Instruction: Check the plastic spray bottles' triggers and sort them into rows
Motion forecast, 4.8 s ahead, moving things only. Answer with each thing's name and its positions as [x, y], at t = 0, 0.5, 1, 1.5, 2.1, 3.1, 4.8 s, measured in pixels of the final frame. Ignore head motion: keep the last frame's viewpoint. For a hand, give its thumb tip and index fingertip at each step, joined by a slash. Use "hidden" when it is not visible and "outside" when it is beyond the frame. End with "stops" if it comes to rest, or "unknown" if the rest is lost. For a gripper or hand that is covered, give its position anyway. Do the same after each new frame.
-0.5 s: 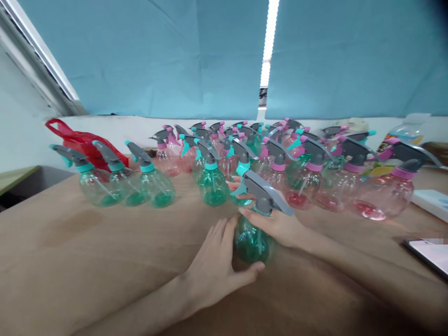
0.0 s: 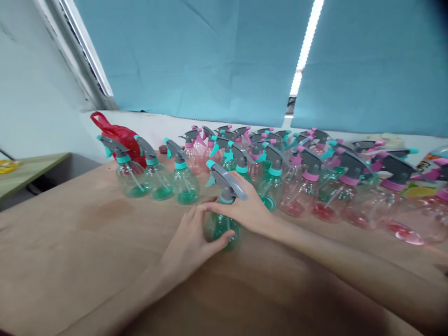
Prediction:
pale green spray bottle: [225, 217] [209, 188] [210, 180] stops
deep green spray bottle: [242, 176] [242, 176] [242, 176] [242, 195] [282, 231] [321, 238] [327, 231]
left hand: [229, 230]/[218, 205] [213, 195]/[202, 180] [218, 189]/[205, 173] [231, 219]/[222, 193] [296, 274]/[275, 220] [301, 286]/[284, 230] [296, 274]/[287, 233]
right hand: [204, 208]/[214, 186] [242, 164]/[246, 155] [240, 157]/[243, 148] [244, 166]/[246, 158] [282, 221]/[279, 195] [307, 211]/[296, 208] [313, 199]/[303, 205]

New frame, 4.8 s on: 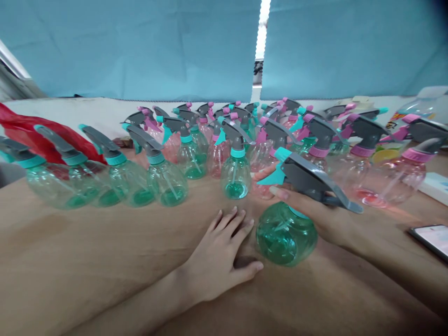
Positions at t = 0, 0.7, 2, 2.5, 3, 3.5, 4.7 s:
left hand: [264, 270]/[256, 224] [263, 268]/[255, 225] [262, 266]/[255, 223] [258, 258]/[253, 222] stops
right hand: [271, 188]/[262, 196] [270, 190]/[260, 174] [272, 200]/[258, 185] [266, 203]/[261, 202] [270, 204]/[261, 205] [271, 202]/[276, 216] [272, 207]/[264, 213]

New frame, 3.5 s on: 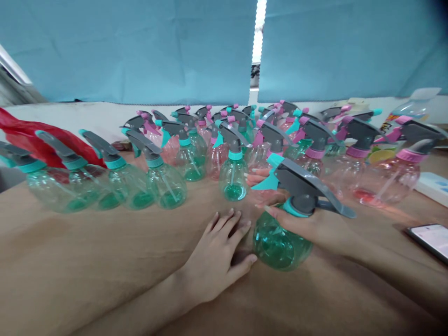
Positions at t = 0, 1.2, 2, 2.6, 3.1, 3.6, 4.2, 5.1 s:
right hand: [267, 204]/[272, 218] [268, 209]/[261, 215] [269, 199]/[265, 201] [270, 201]/[266, 201] [272, 203]/[269, 202] [270, 201]/[260, 203] [268, 200]/[263, 198] [271, 200]/[266, 199]

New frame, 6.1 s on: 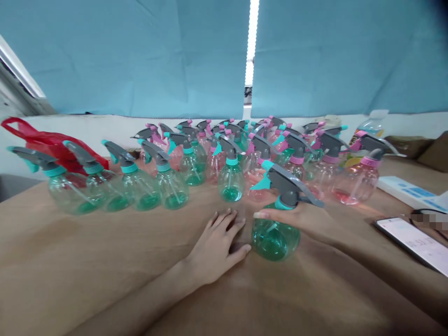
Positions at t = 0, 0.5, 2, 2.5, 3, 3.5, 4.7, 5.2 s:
clear green spray bottle: [231, 175] [231, 175] [231, 175] [231, 175] [231, 179] [242, 215] [285, 211] [287, 213]
left hand: [248, 249]/[246, 221] [231, 252]/[230, 227] [194, 247]/[198, 228] [192, 241]/[198, 228] [198, 239]/[204, 229] [247, 249]/[229, 205] [253, 263]/[248, 223] [253, 261]/[248, 222]

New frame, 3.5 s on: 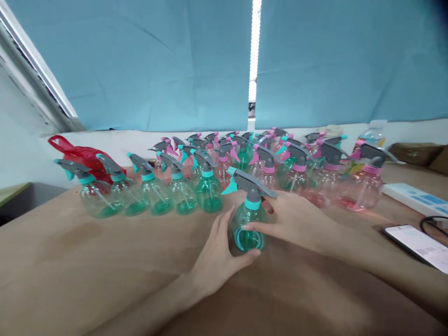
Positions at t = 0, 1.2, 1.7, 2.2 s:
clear green spray bottle: [249, 218] [289, 213] [291, 215] hidden
left hand: [255, 250]/[237, 208] [261, 265]/[255, 227] [261, 264]/[256, 226] [260, 261]/[255, 227]
right hand: [246, 224]/[259, 219] [274, 191]/[268, 185] [279, 194]/[284, 196] unknown

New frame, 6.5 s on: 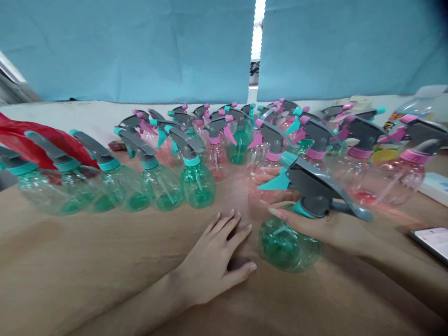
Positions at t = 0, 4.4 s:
right hand: [270, 208]/[271, 206] [274, 199]/[277, 203]

